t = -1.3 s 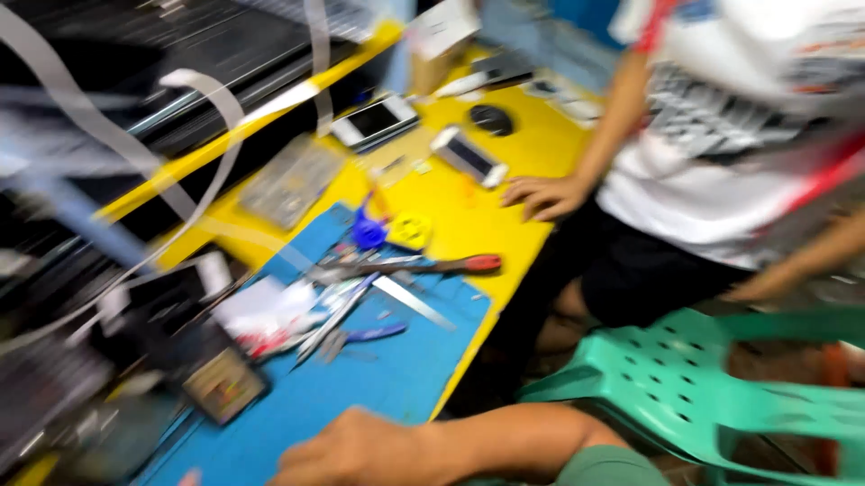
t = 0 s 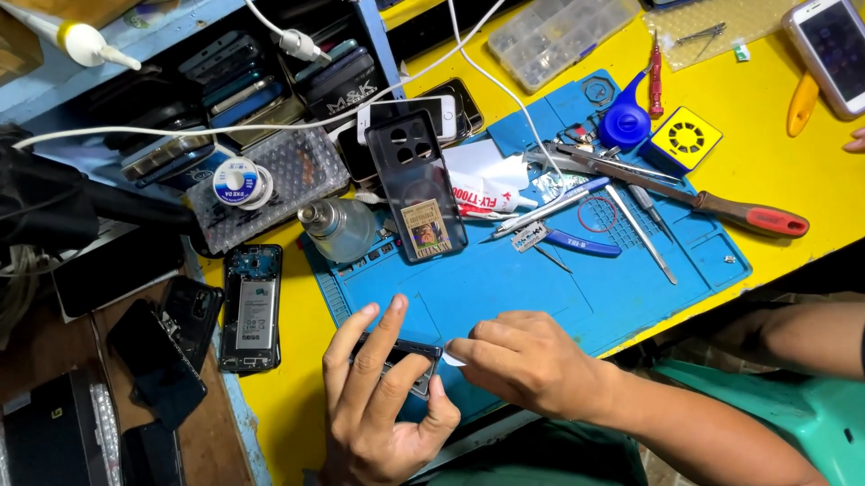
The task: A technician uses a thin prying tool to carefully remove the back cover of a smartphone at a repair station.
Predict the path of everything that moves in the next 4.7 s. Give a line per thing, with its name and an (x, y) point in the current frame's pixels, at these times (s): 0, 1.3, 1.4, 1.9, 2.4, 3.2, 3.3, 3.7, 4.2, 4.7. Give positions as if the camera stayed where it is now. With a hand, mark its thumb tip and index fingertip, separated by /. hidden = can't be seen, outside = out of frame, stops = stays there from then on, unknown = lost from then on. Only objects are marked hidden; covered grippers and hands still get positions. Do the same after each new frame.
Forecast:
thin white prying card: (454, 358) (466, 353) (460, 354) (455, 352) (452, 351) (453, 356) (453, 357) (491, 328) (550, 304) (550, 304)
left hand: (431, 372)/(428, 361) (438, 358)/(418, 358) (437, 360)/(419, 358) (430, 362)/(420, 356) (444, 340)/(415, 352) (445, 356)/(422, 361) stops
right hand: (458, 361)/(453, 352) (471, 358)/(464, 346) (468, 357)/(459, 344) (462, 355)/(455, 345) (456, 356)/(451, 344) (456, 361)/(453, 342) (457, 361)/(453, 342) (490, 334)/(515, 333) (536, 238)/(531, 226) (535, 237)/(527, 223)

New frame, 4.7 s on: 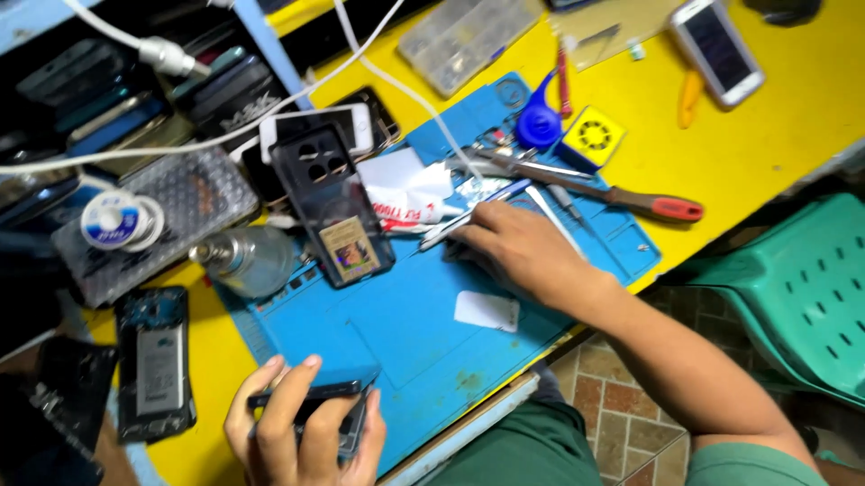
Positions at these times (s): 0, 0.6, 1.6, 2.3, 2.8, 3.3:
dark blue smartphone: (314, 404) (316, 393) (313, 399) (324, 372) (316, 377) (309, 372)
black computer mouse: (787, 8) (787, 8) (787, 8) outside outside outside
left hand: (373, 390)/(354, 396) (376, 392)/(357, 389) (370, 398)/(354, 395) (335, 367)/(332, 342) (330, 361)/(313, 342) (330, 370)/(314, 341)
right hand: (459, 249)/(451, 234) (459, 142)/(470, 142) (430, 91)/(430, 84) (775, 5)/outside outside outside

